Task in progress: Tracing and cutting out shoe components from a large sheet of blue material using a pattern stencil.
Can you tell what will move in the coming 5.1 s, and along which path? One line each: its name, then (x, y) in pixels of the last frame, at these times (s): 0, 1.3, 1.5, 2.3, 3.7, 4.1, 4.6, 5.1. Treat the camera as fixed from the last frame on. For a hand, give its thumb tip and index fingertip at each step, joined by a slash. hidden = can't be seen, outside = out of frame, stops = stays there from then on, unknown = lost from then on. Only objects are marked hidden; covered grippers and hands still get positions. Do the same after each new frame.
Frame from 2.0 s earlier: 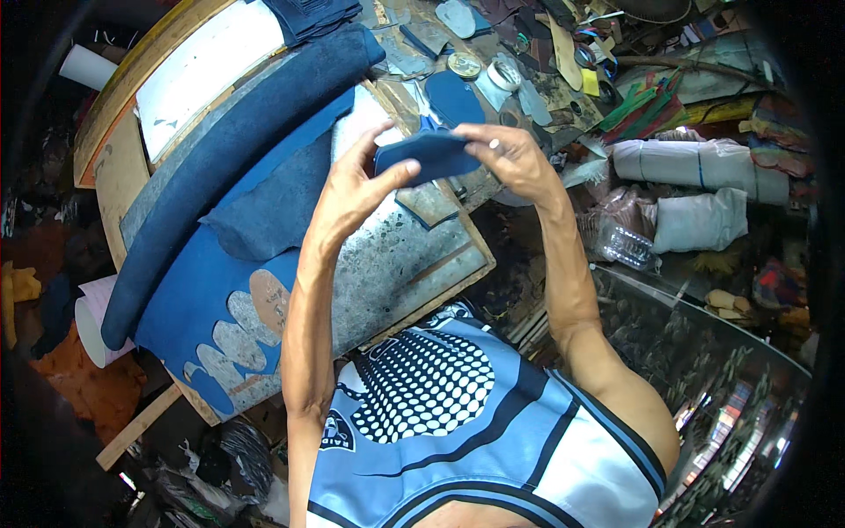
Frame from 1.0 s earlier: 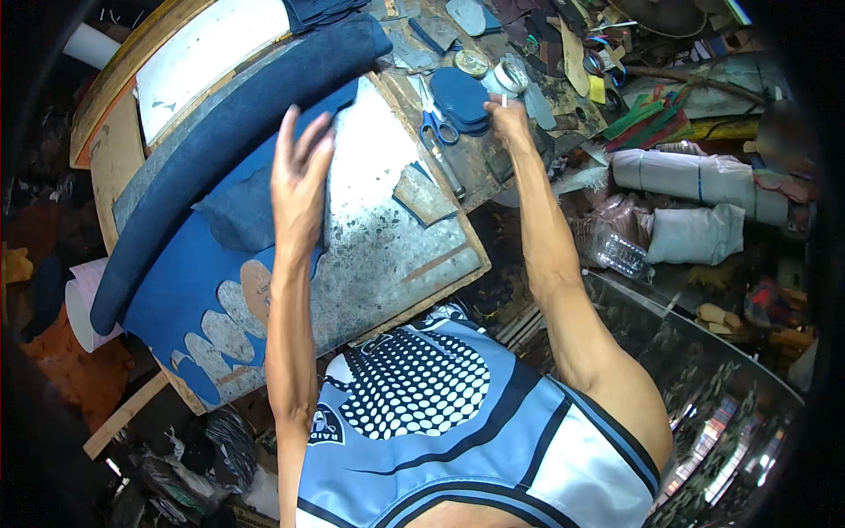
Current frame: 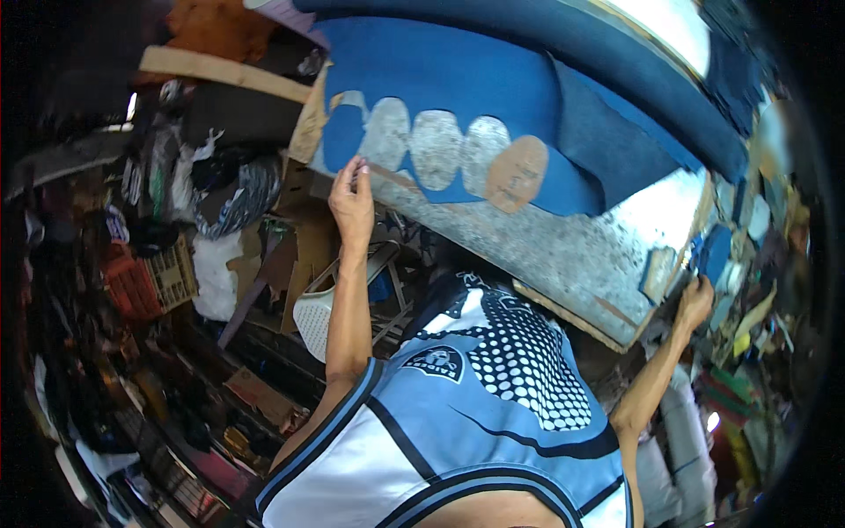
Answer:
blue oval cut piece: (342, 136) (342, 136) (342, 136) (342, 136) (342, 136) (342, 136) (342, 136) (620, 240)
large blue leather sheet: (495, 92) (495, 92) (495, 92) (511, 80) (559, 105) (561, 108) (578, 105) (533, 90)
left hand: (364, 168)/(359, 157) (596, 234)/(595, 216) (528, 133)/(512, 114) outside (621, 273)/(630, 257) (597, 272)/(606, 260) (626, 225)/(641, 200) (621, 214)/(629, 178)
right hand: (697, 277)/(704, 274) (644, 280)/(650, 265) (655, 259)/(667, 250) (618, 187)/(642, 184) (666, 261)/(680, 264) (620, 202)/(645, 192) (699, 260)/(706, 250) (611, 250)/(653, 240)

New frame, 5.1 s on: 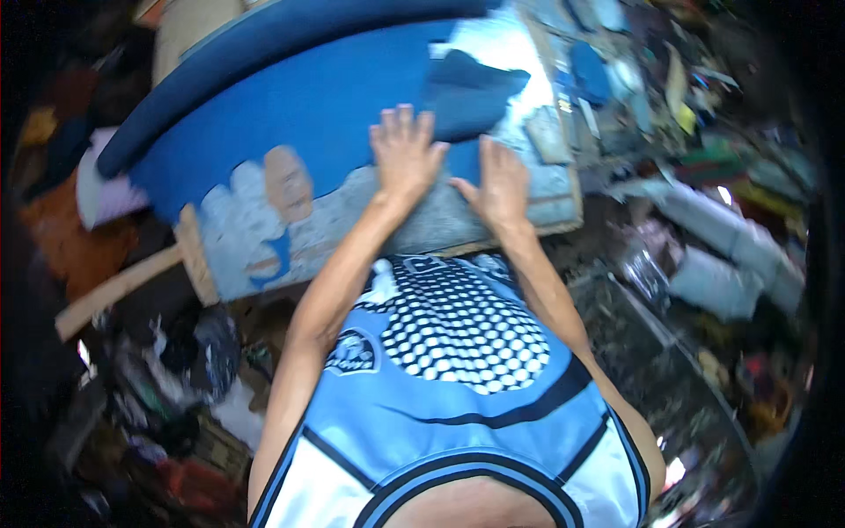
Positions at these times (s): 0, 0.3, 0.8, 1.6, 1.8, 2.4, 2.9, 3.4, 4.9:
blue oval cut piece: (463, 164) (459, 181) (579, 68) (591, 72) stops
brown pattern stencil: (288, 183) (288, 183) (284, 185) (352, 202) (361, 177) (469, 193) (305, 152) (300, 147) (295, 154)
small cutting knife: (589, 119) hidden hidden (515, 147) (434, 182) (540, 227) (303, 129) (363, 140) (354, 129)
left hand: (445, 142)/(425, 107) (435, 146)/(410, 112) (295, 193)/(258, 174) (342, 199)/(349, 189) (329, 163)/(333, 151) (407, 228)/(400, 183) (304, 264)/(297, 255) (319, 181)/(274, 154) (325, 185)/(304, 166)
right hand: (460, 180)/(490, 137) (460, 195)/(474, 153) (551, 99)/(559, 95) (487, 163)/(490, 147) (404, 196)/(414, 174) (506, 221)/(520, 207) (313, 119)/(299, 115) (346, 156)/(350, 129) (341, 147)/(337, 120)

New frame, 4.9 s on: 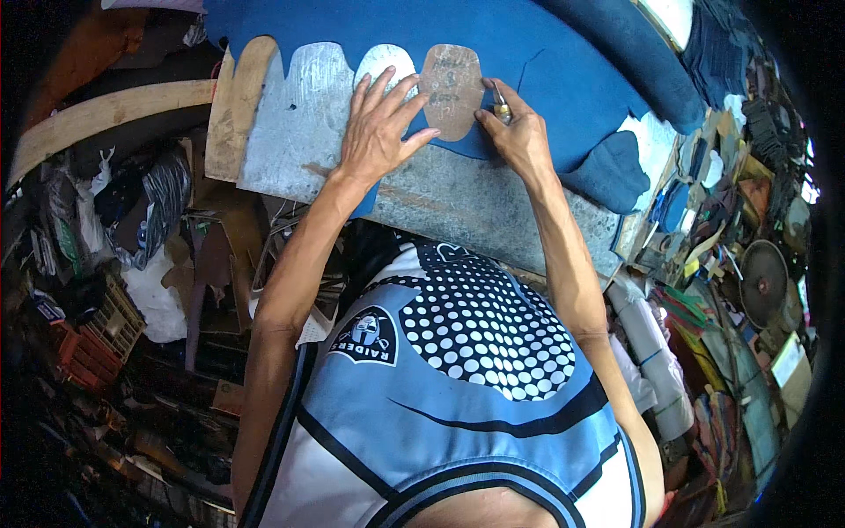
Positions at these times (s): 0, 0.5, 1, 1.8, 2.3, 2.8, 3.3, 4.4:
small cutting knife: (500, 106) (492, 106) (541, 167) (431, 99) (434, 97) (439, 112) (444, 133) (470, 149)
left hand: (432, 133)/(425, 98) (425, 135)/(419, 101) (421, 130)/(416, 97) (490, 45)/(467, 60) (505, 47)/(471, 61) (427, 98)/(447, 82) (426, 113)/(446, 91) (419, 120)/(433, 98)
right hand: (481, 112)/(491, 82) (476, 111)/(485, 80) (542, 181)/(548, 156) (434, 113)/(439, 90) (437, 107)/(441, 85) (444, 122)/(445, 103) (452, 148)/(453, 127) (476, 158)/(467, 140)

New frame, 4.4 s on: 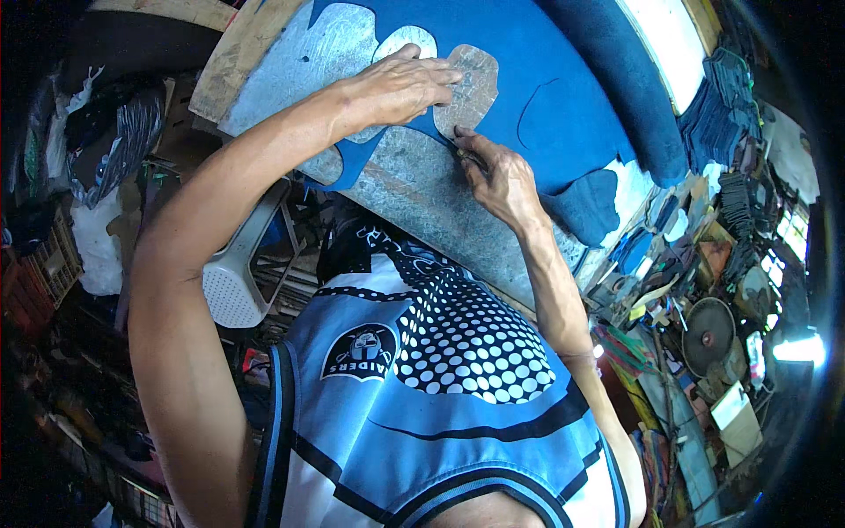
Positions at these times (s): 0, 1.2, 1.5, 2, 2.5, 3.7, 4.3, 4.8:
small cutting knife: (465, 153) (474, 146) (477, 139) (468, 157) (436, 191) (556, 188) (485, 76) (466, 88)
left hand: (421, 112)/(441, 96) (437, 123)/(447, 101) (437, 119)/(444, 99) (441, 122)/(449, 99) (465, 96)/(468, 92) (463, 125)/(466, 105) (459, 134)/(464, 116) (446, 141)/(453, 125)
right hand: (470, 163)/(464, 144) (495, 155)/(476, 139) (500, 146)/(480, 130) (481, 178)/(477, 156) (447, 217)/(442, 189) (550, 200)/(555, 178) (489, 78)/(475, 66) (482, 91)/(469, 76)

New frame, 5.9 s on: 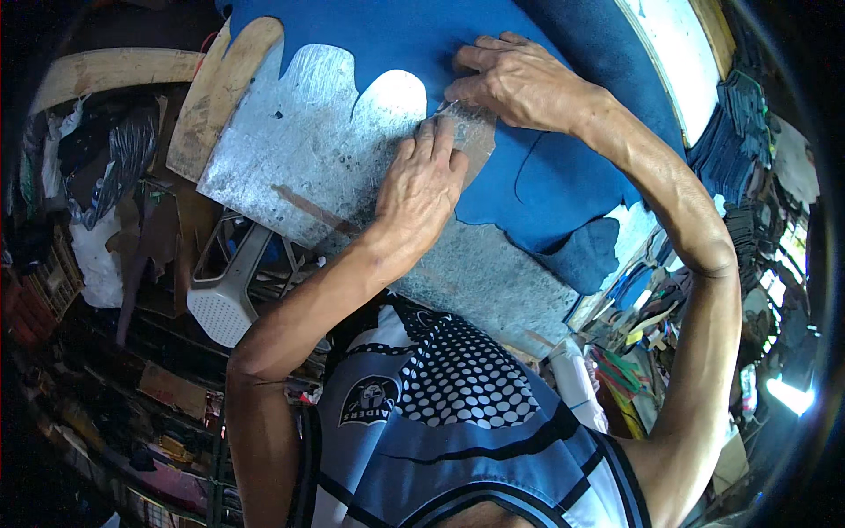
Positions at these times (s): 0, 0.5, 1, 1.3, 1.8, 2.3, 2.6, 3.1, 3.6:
small cutting knife: (450, 104) (463, 90) (483, 88) (482, 93) (483, 97) (499, 110) (500, 118) (495, 130) (490, 150)
left hand: (445, 173)/(446, 153) (442, 175)/(447, 154) (439, 173)/(449, 152) (441, 167)/(451, 143) (431, 169)/(460, 135) (428, 168)/(463, 133) (428, 166)/(463, 131) stops
right hand: (480, 96)/(455, 88) (489, 88)/(467, 80) (493, 90)/(477, 79) (496, 97)/(481, 85) (500, 100)/(482, 85) (513, 120)/(503, 103) (513, 129)/(505, 113) (502, 140)/(499, 123) (495, 161)/(495, 143)

